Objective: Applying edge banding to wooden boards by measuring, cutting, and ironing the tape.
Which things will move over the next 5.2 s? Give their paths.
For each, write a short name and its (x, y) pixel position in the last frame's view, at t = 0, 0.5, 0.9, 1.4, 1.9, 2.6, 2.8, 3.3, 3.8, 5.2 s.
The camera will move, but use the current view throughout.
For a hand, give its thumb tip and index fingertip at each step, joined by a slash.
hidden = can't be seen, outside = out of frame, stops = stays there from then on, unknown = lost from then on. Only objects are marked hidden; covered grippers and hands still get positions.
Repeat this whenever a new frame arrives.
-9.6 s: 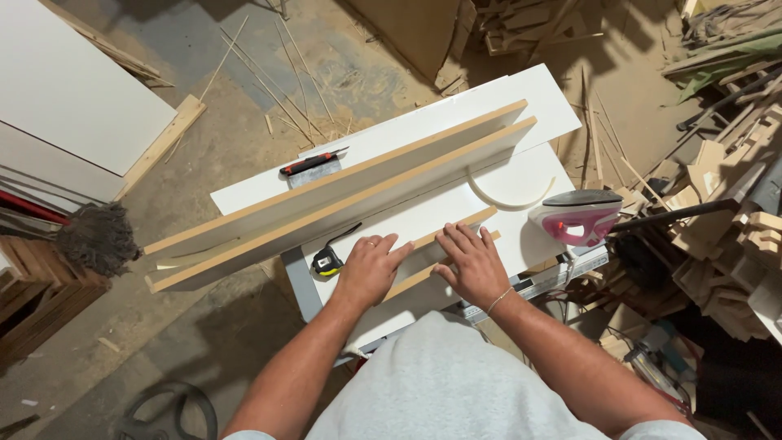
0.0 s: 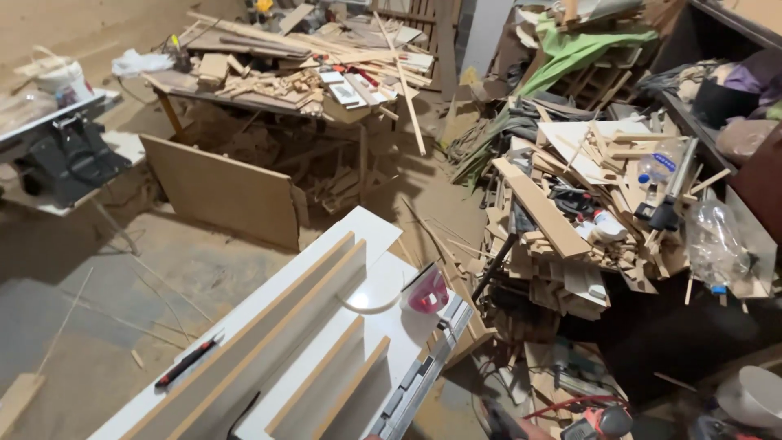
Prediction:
dark gray cloth: hidden (459, 403) (464, 436) (541, 391) outside (519, 437) (508, 430) (477, 403) (454, 387) (400, 365)
short white laminated board: (318, 379) (318, 379) (318, 379) (318, 379) (318, 379) (318, 379) (318, 379) (318, 379) (329, 366) (293, 344)

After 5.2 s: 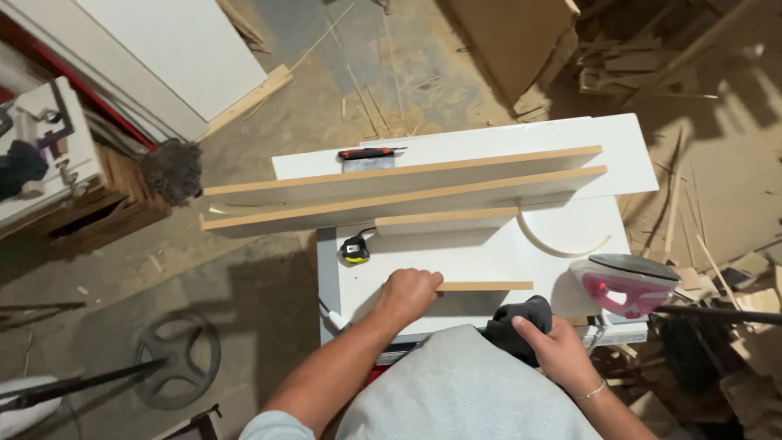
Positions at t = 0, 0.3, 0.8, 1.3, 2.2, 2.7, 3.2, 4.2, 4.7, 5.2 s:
dark gray cloth: (519, 326) (519, 328) (522, 328) (517, 326) (547, 332) (476, 313) (475, 314) (445, 358) stops
short white laminated board: (464, 286) (464, 280) (458, 280) (453, 272) (438, 277) stops
white edge banding strip: (534, 241) (534, 241) (534, 241) (534, 241) (534, 241) (534, 241) (519, 225) (497, 260) (489, 269) (470, 275)
white edge banding strip: (589, 251) (589, 251) (589, 251) (589, 251) (589, 251) (589, 251) (594, 248) (517, 336) (500, 341) (485, 325)
left hand: (438, 294)/(429, 289) (434, 290)/(427, 282) (433, 294)/(422, 282) (418, 285)/(406, 276) (453, 318)/(466, 309) (421, 329)/(417, 306) (452, 337)/(449, 323) (484, 306)/(492, 288) (503, 304)/(488, 313) (466, 304)/(457, 323)
right hand: (517, 320)/(519, 338) (516, 320)/(513, 334) (524, 321)/(533, 346) (516, 322)/(523, 343) (640, 341)/(604, 317) (535, 319)/(548, 297) (538, 238)/(534, 240) (513, 303)/(514, 312) (497, 314)/(502, 322) (482, 309)/(494, 321)

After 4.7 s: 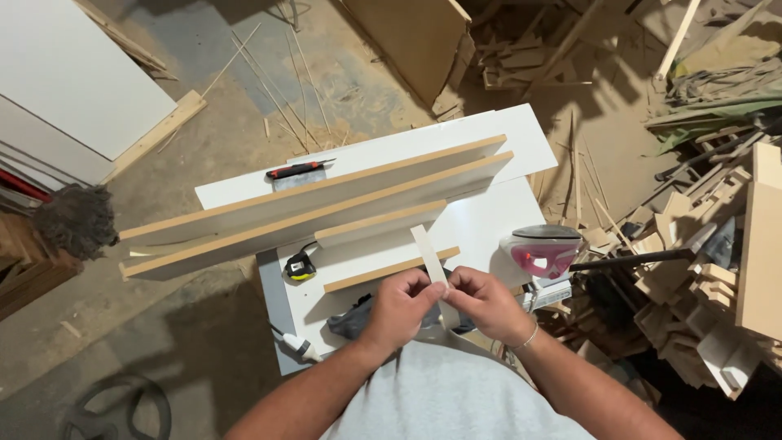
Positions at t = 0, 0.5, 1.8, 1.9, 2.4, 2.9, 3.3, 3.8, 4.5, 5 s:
white edge banding strip: (428, 254) (412, 263) (381, 272) (393, 282) (389, 298) (389, 296) (398, 335) (398, 340) (398, 334) (396, 334)
white edge banding strip: (450, 318) (433, 307) (474, 241) (474, 241) (474, 241) (474, 241) (474, 241) (499, 209) (515, 219) (497, 207)
left hand: (445, 283)/(435, 295) (414, 291)/(409, 310) (369, 298)/(368, 297) (375, 302)/(373, 302) (342, 321)/(339, 328) (321, 310)/(324, 313) (356, 337)/(355, 344) (354, 348)/(351, 358) (353, 345)/(353, 354) (353, 343)/(353, 349)
right hand: (443, 294)/(448, 300) (429, 293)/(441, 301) (409, 272)/(392, 262) (406, 276)/(397, 270) (442, 266)/(446, 272) (459, 274)/(461, 283) (468, 256)/(469, 250) (460, 221)/(472, 213) (465, 211)/(463, 216) (454, 224)/(457, 226)

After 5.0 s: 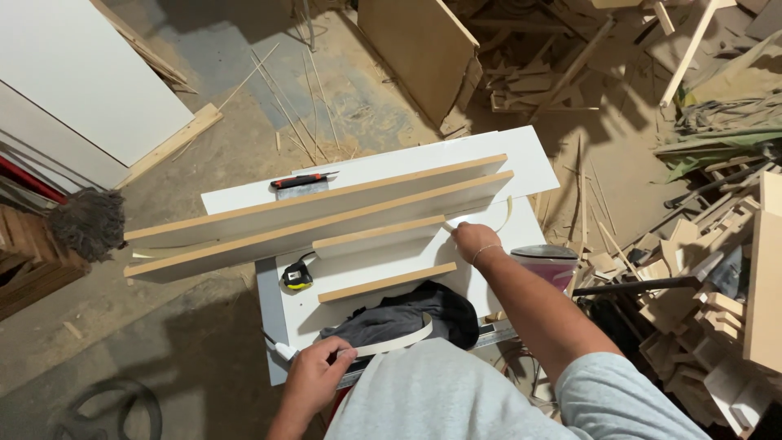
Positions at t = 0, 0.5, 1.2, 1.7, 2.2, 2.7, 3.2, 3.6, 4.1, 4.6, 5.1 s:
white edge banding strip: (396, 343) (385, 343) (395, 290) (395, 278) stops
white edge banding strip: (503, 222) (491, 234) stops
left hand: (352, 351)/(351, 357) (374, 341)/(373, 350) (335, 304)/(337, 308) (338, 293)/(329, 300) (333, 293)/(322, 293) (336, 301)/(334, 297) (340, 298)/(333, 299) (333, 294)/(326, 299) (329, 293)/(326, 300) (336, 294)/(339, 295) (337, 299)/(335, 299)
right hand: (459, 239)/(463, 240) (396, 345)/(384, 328) (464, 276)/(464, 277) (454, 266)/(472, 257) (461, 274)/(462, 271) (460, 272)/(462, 268) (457, 268)/(462, 264) (461, 263)/(467, 269) (460, 265)/(465, 272) (460, 268)/(453, 267) (456, 270)/(457, 271)

